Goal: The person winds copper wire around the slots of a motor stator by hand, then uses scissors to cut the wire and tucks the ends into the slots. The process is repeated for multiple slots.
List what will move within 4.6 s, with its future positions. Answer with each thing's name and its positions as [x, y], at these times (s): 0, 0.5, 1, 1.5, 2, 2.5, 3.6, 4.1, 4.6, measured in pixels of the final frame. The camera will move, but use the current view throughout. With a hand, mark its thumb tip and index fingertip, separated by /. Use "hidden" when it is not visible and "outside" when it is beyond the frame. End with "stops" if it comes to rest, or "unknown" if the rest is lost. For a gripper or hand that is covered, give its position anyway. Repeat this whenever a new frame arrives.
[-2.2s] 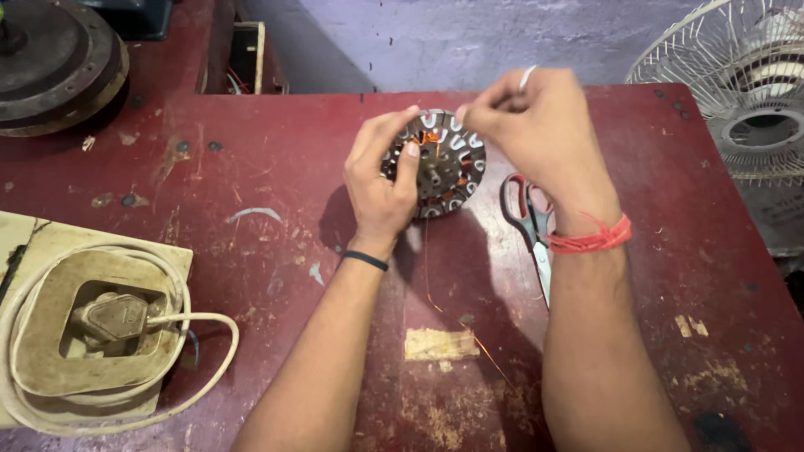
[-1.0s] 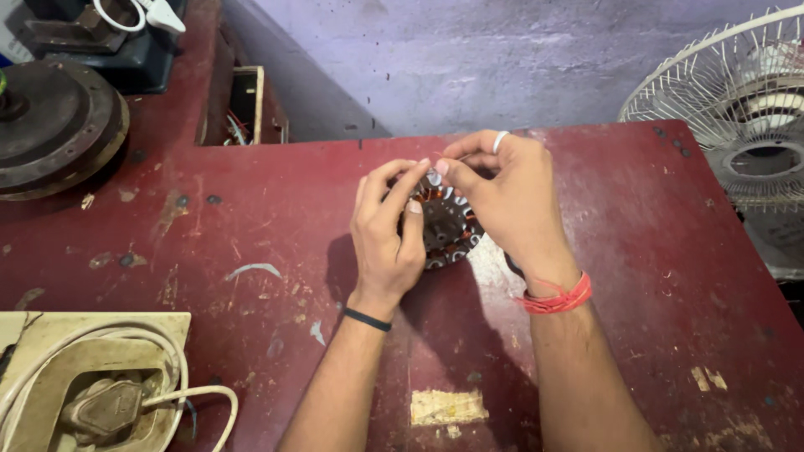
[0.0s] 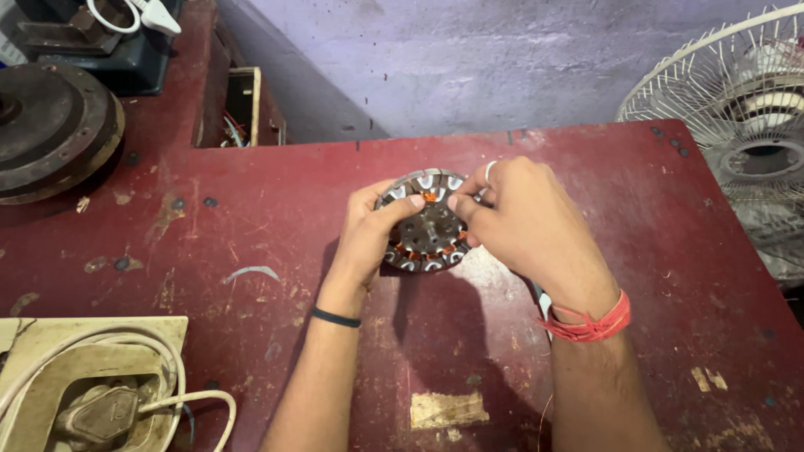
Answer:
thin copper wire strand: [448, 207] [440, 238] [407, 248] [404, 271] [393, 273] [383, 294] [411, 230] [385, 293] [400, 329]
left hand: [416, 201]/[426, 191] [414, 200]/[419, 191] [430, 209]/[417, 174] [435, 210]/[424, 177] [430, 205]/[425, 171] [425, 198]/[416, 172] [420, 196]/[413, 173] [427, 199]/[418, 178] [410, 194]/[404, 171]
right hand: [460, 201]/[462, 210] [473, 251]/[452, 250] [393, 342]/[404, 327] [378, 361]/[369, 338] [443, 179]/[445, 125] [438, 194]/[440, 151] [422, 220]/[422, 213] [349, 382]/[346, 370] [406, 330]/[397, 316]

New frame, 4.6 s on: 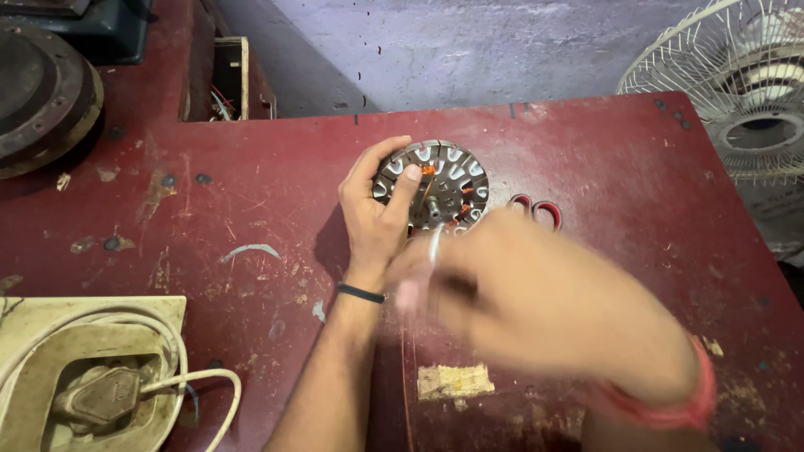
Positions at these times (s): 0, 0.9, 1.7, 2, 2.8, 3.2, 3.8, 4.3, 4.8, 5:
thin copper wire strand: [407, 301] [458, 185] [450, 204] [453, 199] [434, 175] [440, 169] [441, 202] [439, 228] [462, 233] [415, 242]
left hand: [412, 166]/[405, 142] [409, 195]/[431, 180] [419, 190]/[435, 141] [416, 193]/[439, 142] [416, 167]/[409, 143] [408, 167]/[412, 154] [414, 167]/[425, 166] [437, 183]/[422, 138] stops
right hand: [414, 302]/[404, 289] [482, 190]/[458, 168] [450, 147]/[452, 135] [456, 136]/[466, 122] [434, 175]/[442, 171] [452, 171]/[449, 164] [459, 211]/[458, 214] [460, 233]/[455, 234] [494, 234]/[466, 232] [447, 299]/[436, 298]

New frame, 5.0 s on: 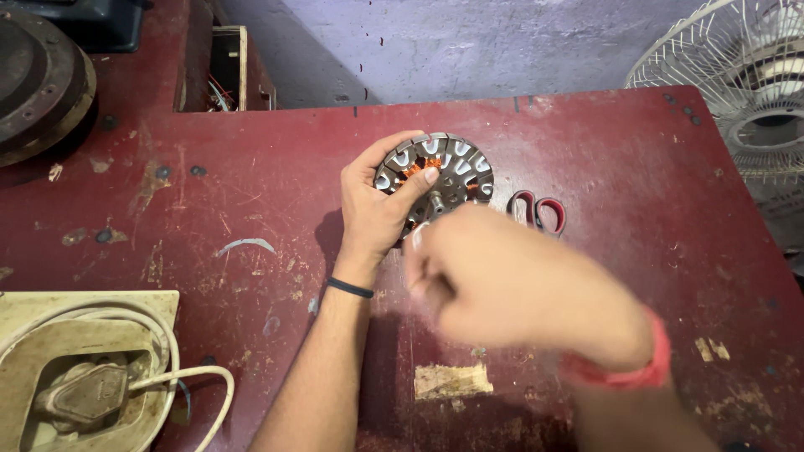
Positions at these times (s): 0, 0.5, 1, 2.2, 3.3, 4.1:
thin copper wire strand: [415, 239] [401, 276] [413, 237] [432, 186] [455, 239] [465, 254]
left hand: [434, 174]/[422, 138] [435, 175]/[421, 140] [423, 166]/[417, 142] [409, 185]/[437, 154] [411, 163]/[415, 129] [422, 164]/[433, 125]
right hand: [448, 298]/[436, 296] [375, 414]/[358, 407] [446, 161]/[448, 111] [438, 189]/[445, 184] [454, 140]/[457, 124] [463, 169]/[473, 150]

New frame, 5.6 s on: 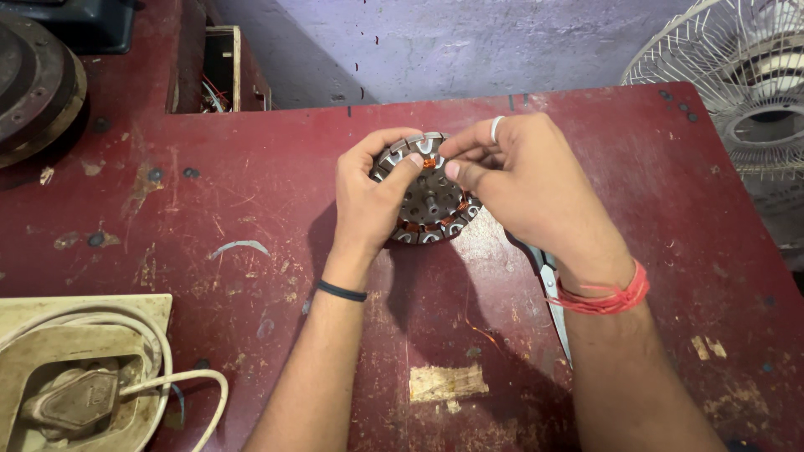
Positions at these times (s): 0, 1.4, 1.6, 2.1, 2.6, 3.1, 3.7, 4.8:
thin copper wire strand: [445, 166] [440, 237] [422, 221] [401, 257] [404, 239] [409, 240] [409, 243] [418, 218]
left hand: [417, 156]/[419, 138] [435, 178]/[424, 131] [436, 171]/[422, 129] [432, 172]/[421, 135] [424, 164]/[419, 136] [426, 163]/[413, 129] [418, 162]/[415, 136] [411, 166]/[412, 125]
right hand: [453, 171]/[443, 155] [470, 237]/[452, 235] [455, 264]/[438, 255] [376, 431]/[391, 423] [453, 160]/[451, 123] [439, 165]/[437, 119] [442, 165]/[454, 112] [452, 163]/[466, 166]

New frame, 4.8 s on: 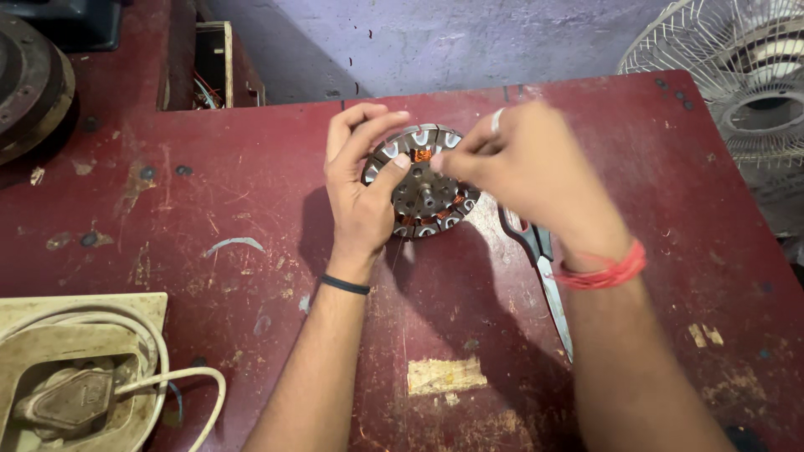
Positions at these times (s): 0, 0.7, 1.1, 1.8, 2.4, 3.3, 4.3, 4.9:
thin copper wire strand: [412, 213] [463, 230] [465, 264] [446, 267] [453, 268] [448, 207] [425, 236] [397, 296]
left hand: [404, 160]/[404, 119] [402, 177]/[431, 172] [408, 152]/[405, 134] [402, 160]/[416, 111] [402, 143]/[400, 129] [405, 151]/[415, 156] [428, 163]/[413, 126] [423, 169]/[413, 131]
right hand: [445, 157]/[459, 160] [479, 231]/[467, 229] [451, 115]/[462, 116] [432, 156]/[428, 114] [429, 165]/[439, 148] [467, 216]/[460, 217] [453, 247]/[438, 248] [390, 203]/[392, 164]

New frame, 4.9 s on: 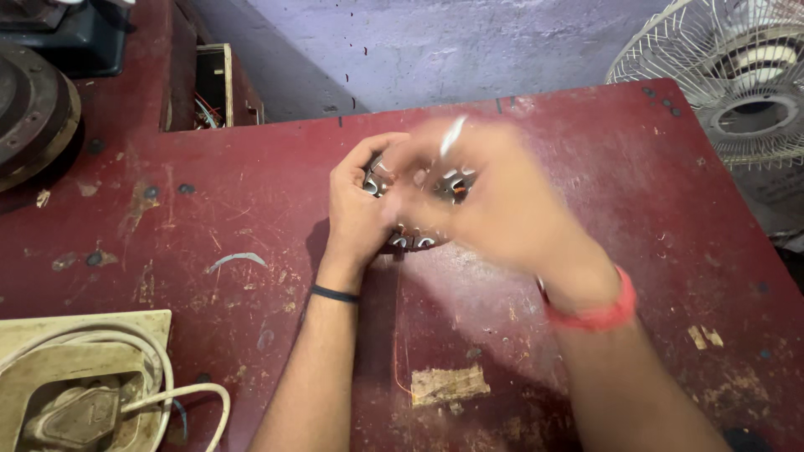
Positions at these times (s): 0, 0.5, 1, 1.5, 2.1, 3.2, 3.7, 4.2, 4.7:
thin copper wire strand: [398, 301] [390, 271] [399, 266] [394, 270] [394, 269] [435, 244] [461, 248] [455, 248] [451, 255]
left hand: [421, 176]/[409, 140] [407, 171]/[405, 137] [413, 171]/[405, 137] [415, 168]/[405, 139] [414, 160]/[406, 139] [401, 190]/[432, 172] [388, 172]/[390, 127] [392, 174]/[417, 130] [399, 145]/[411, 131]
right hand: [389, 210]/[389, 173] [432, 174]/[425, 113] [421, 169]/[433, 122] [429, 160]/[439, 117] [425, 159]/[444, 116] [459, 249]/[455, 253] [446, 128]/[446, 132] [436, 130]/[439, 122] [431, 147]/[433, 123]

